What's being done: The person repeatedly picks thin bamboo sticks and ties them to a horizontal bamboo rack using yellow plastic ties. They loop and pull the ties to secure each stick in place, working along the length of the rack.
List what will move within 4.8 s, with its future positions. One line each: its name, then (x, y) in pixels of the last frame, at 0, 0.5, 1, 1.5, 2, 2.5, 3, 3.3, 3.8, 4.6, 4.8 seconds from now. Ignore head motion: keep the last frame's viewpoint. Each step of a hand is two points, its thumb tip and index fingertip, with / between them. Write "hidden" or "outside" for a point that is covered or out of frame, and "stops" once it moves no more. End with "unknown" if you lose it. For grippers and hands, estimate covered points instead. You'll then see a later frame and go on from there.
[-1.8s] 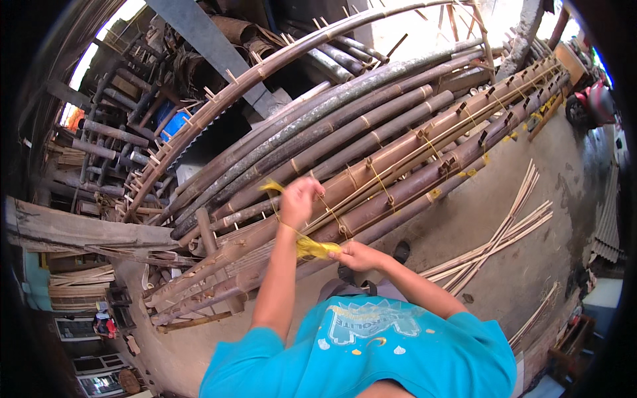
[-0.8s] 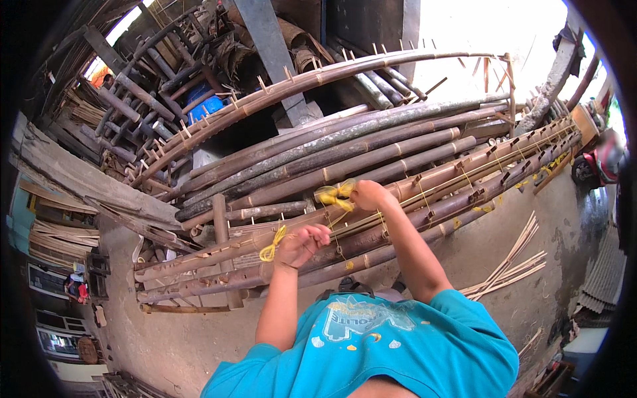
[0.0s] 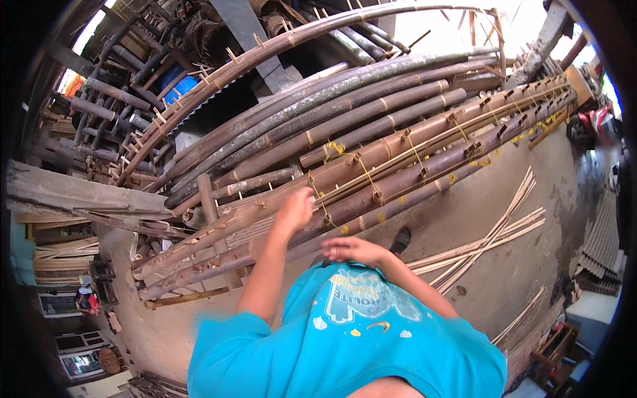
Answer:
long thin bamboo strip: hidden hidden hidden (523, 241) (513, 240) (517, 237) (582, 194) (589, 124) (537, 99) (597, 96) (590, 90)
left hand: (312, 200)/(310, 193) (319, 197)/(321, 196) (306, 167)/(313, 171) (275, 136)/(268, 134) (479, 227)/(475, 224) (436, 207)/(428, 205) (491, 200)/(485, 196) (534, 167)/(530, 157) (445, 122)/(434, 131) (566, 99)/(563, 94) (562, 95)/(559, 90)
right hand: (335, 245)/(328, 243) (295, 162)/(314, 153) (309, 245)/(319, 250) (406, 230)/(404, 225) (461, 254)/(460, 256) (469, 257)/(469, 259) (556, 214)/(555, 214) (566, 134)/(562, 131) (519, 119)/(509, 119) (557, 109)/(555, 108) (567, 109)/(565, 111)

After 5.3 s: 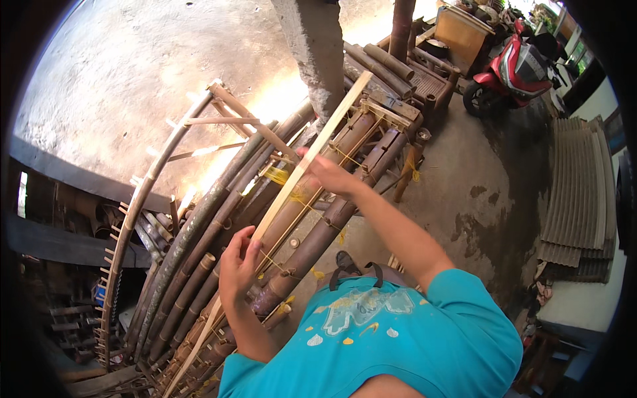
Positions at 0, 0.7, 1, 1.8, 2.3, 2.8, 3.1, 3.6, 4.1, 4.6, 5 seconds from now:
long thin bamboo strip: (262, 229) (308, 208) (314, 193) (330, 175) stops
yellow plastic twine bundle: hidden hidden hidden (306, 145) (280, 169) hidden hidden hidden hidden hidden hidden
yellow plastic twine bundle: (411, 169) (411, 169) (411, 169) (411, 169) (411, 169) (373, 128) (341, 99) (330, 83) (320, 71) hidden hidden
left hand: (261, 241)/(259, 236) (336, 180)/(332, 176) (338, 166)/(335, 164) (339, 161)/(336, 163) (303, 125)/(311, 129) (373, 134)/(364, 131) (377, 130)/(368, 130) (373, 126)/(373, 132) (370, 123)/(370, 128) (355, 98)/(358, 102) (312, 119)/(306, 118)
right hand: (310, 173)/(303, 174) (380, 183)/(376, 187) (373, 184)/(369, 188) (307, 134)/(317, 147) (363, 207)/(371, 211) (402, 151)/(396, 150) (359, 104)/(350, 114) (344, 120)/(337, 116) (327, 69)/(327, 79) (397, 165)/(403, 173) (391, 169)/(390, 166)

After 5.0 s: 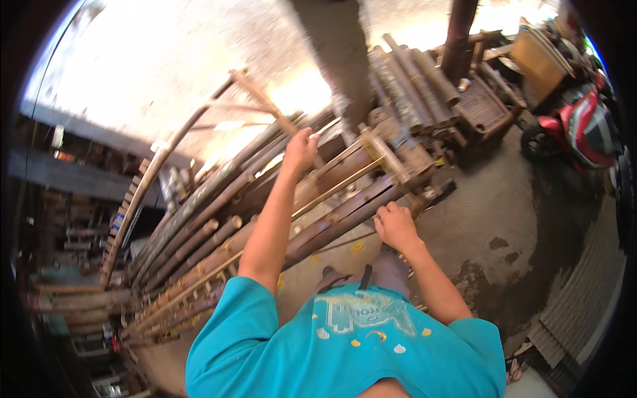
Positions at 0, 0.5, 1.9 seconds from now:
yellow plastic twine bundle: hidden (282, 225) (308, 256)
left hand: (312, 137)/(310, 132) (276, 235)/(270, 231) (247, 187)/(256, 186)
right hand: (375, 222)/(376, 218) (241, 243)/(237, 253) (281, 288)/(294, 293)

